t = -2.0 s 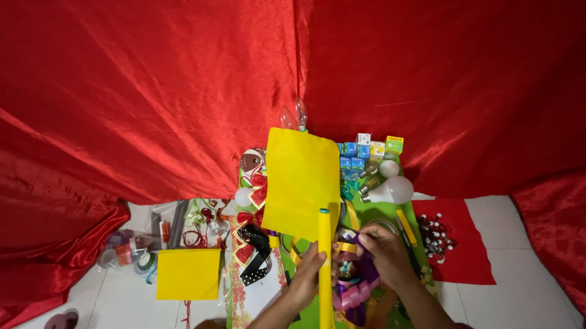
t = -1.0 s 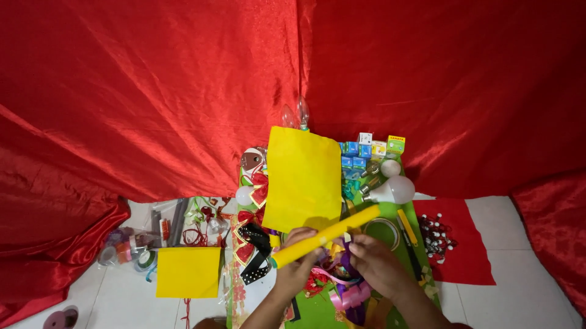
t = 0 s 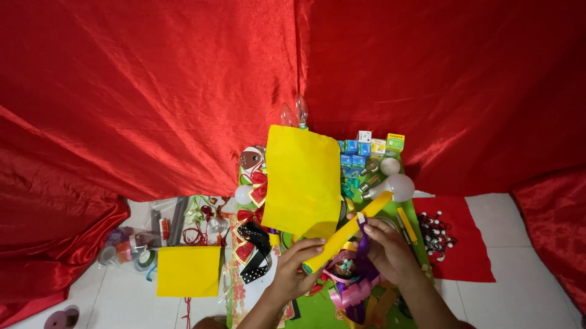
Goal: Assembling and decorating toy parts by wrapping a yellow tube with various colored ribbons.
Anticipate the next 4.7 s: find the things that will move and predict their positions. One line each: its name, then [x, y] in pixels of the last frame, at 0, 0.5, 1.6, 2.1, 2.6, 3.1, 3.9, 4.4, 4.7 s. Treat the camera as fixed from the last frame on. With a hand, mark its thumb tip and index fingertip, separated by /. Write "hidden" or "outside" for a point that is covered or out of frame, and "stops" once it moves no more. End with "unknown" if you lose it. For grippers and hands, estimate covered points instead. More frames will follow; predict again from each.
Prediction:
yellow tube: [347, 232] [343, 219] [349, 225] [348, 224] [360, 215] [375, 211] stops
purple satin ribbon: [363, 251] [339, 272] [339, 281] [336, 277] [338, 275] [338, 273] [340, 275] [342, 278] [341, 270]
left hand: [326, 265]/[321, 250] [325, 257]/[322, 241] [321, 264]/[331, 243] [320, 266]/[332, 249] [335, 267]/[332, 240] [331, 257]/[328, 242] [324, 259]/[331, 245] [325, 262]/[331, 245] [327, 258]/[331, 238]
right hand: [371, 229]/[362, 222] [340, 261]/[332, 258] [334, 260]/[336, 254] [332, 265]/[331, 231] [337, 264]/[341, 232] [336, 260]/[348, 229] [339, 267]/[347, 231] [340, 268]/[345, 230] [345, 267]/[350, 226]

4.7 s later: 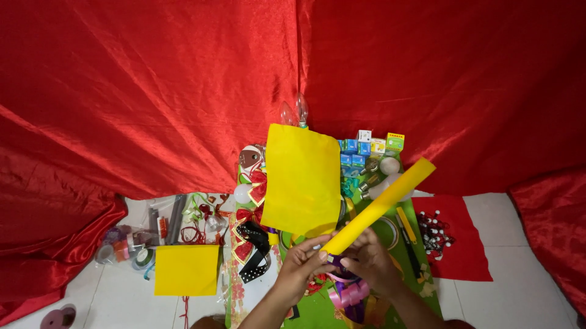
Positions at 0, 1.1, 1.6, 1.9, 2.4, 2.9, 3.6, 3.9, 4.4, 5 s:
yellow tube: [379, 208] [392, 224] [392, 227] [387, 229] [361, 242] [341, 241] [333, 240] [331, 242] [329, 244] [326, 251]
purple satin ribbon: [341, 269] [347, 269] [347, 270] [345, 268] [334, 262] [322, 254] [311, 251] [311, 252] [308, 247] [304, 246]
left hand: [327, 257]/[331, 237] [325, 254]/[332, 245] [324, 254]/[329, 242] [330, 262]/[329, 242] [307, 258]/[308, 241] [295, 239]/[297, 228] [297, 243]/[289, 221] [297, 242]/[290, 223] stops
right hand: [345, 266]/[350, 224] [355, 246]/[355, 229] [355, 246]/[354, 231] [355, 246]/[355, 230] [363, 269]/[372, 244] [361, 249]/[357, 230] [350, 256]/[348, 230] [343, 263]/[347, 230] [343, 265]/[344, 240] [339, 277]/[336, 252]

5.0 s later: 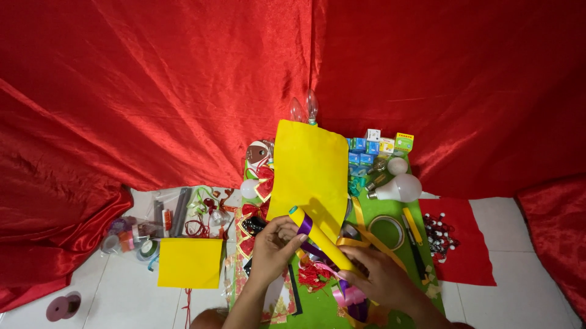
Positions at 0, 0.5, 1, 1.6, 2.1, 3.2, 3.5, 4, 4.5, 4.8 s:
yellow tube: [331, 249] [332, 257] [335, 261] [335, 253] [337, 245] [336, 257] [338, 266] [346, 282] stops
purple satin ribbon: [309, 243] [305, 232] [308, 233] [313, 231] [314, 229] [314, 234] [314, 241] [315, 267] stops
left hand: [304, 241]/[298, 222] [302, 240]/[294, 223] [307, 244]/[306, 222] [311, 242]/[304, 225] [310, 240]/[300, 222] [310, 243]/[301, 228] [313, 252]/[306, 222] [312, 281]/[317, 262] stops
right hand: [344, 275]/[341, 251] [343, 276]/[336, 255] [348, 276]/[333, 261] [338, 271]/[337, 251] [342, 262]/[341, 241] [345, 270]/[334, 259] [348, 277]/[335, 269] [358, 289]/[341, 287] [360, 285]/[343, 286] [363, 287]/[344, 291]

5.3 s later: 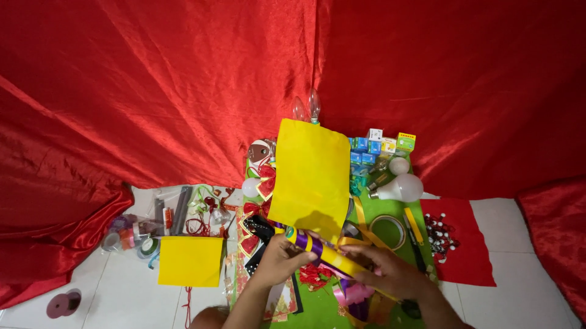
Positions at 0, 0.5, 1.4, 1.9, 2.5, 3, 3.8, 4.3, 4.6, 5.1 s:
yellow tube: [342, 262] [339, 248] [336, 254] [337, 254] [336, 252] [335, 255] [342, 269] [345, 277] [348, 278] [357, 264]
left hand: [314, 257]/[317, 245] [317, 249]/[317, 228] [316, 252]/[312, 239] [315, 256]/[317, 235] [314, 257]/[316, 233] [314, 254]/[313, 240] [315, 261]/[313, 243] [319, 266]/[314, 230] stops
right hand: [355, 277]/[344, 248] [348, 266]/[342, 238] [343, 275]/[342, 248] [347, 273]/[342, 250] [347, 271]/[342, 247] [346, 276]/[337, 252] [349, 284]/[338, 281] [355, 286]/[337, 282] [348, 272]/[341, 265] [330, 276]/[333, 274]

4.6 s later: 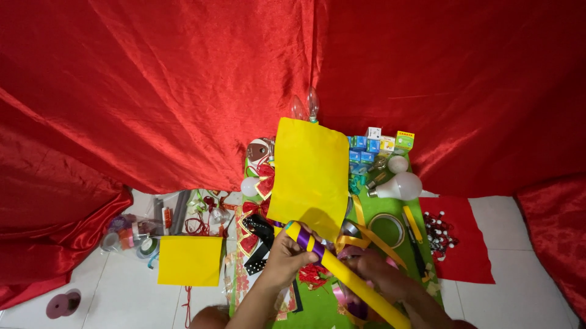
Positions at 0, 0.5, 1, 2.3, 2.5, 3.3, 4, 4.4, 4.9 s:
yellow tube: [347, 277] [356, 263] [361, 271] [359, 268] [357, 263] [339, 239] [330, 228] [329, 228] [313, 216]
purple satin ribbon: [319, 249] [323, 252] [332, 251] [351, 243] [351, 244] [333, 254] [330, 255] [329, 254] [316, 247]
left hand: [316, 258]/[310, 232] [319, 250]/[313, 233] [326, 262]/[317, 240] [324, 250]/[323, 241] [323, 247]/[320, 236] [302, 234]/[296, 224] [300, 234]/[290, 222] [297, 235]/[288, 224] [277, 232]/[269, 221]
right hand: [347, 271]/[339, 264] [329, 275]/[332, 273] [351, 247]/[345, 233] [392, 244]/[382, 228] [402, 250]/[395, 235] [364, 320]/[363, 318] [361, 311]/[361, 300] [362, 317]/[368, 311] [340, 279]/[336, 254]

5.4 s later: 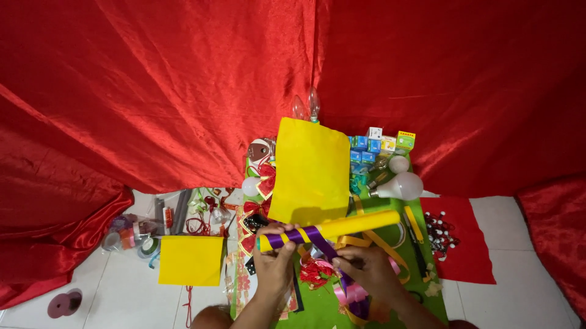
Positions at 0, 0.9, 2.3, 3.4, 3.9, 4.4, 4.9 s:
yellow tube: [328, 230] [353, 271] [349, 259] [337, 235] [330, 227] [326, 222] [345, 247]
purple satin ribbon: [322, 245] [336, 257] [339, 255] [341, 244] [335, 237] [332, 230] [327, 245]
left hand: [294, 244]/[281, 233] [309, 264]/[300, 247] [321, 253]/[312, 240] [301, 238]/[292, 227] [290, 237]/[283, 225] [289, 236]/[280, 224] [293, 246]/[287, 232]
right hand: [336, 265]/[333, 258] [382, 243]/[358, 221] [382, 286]/[380, 271] [357, 289]/[354, 280] [358, 285]/[349, 268] [348, 257]/[348, 251] [354, 255]/[360, 241]

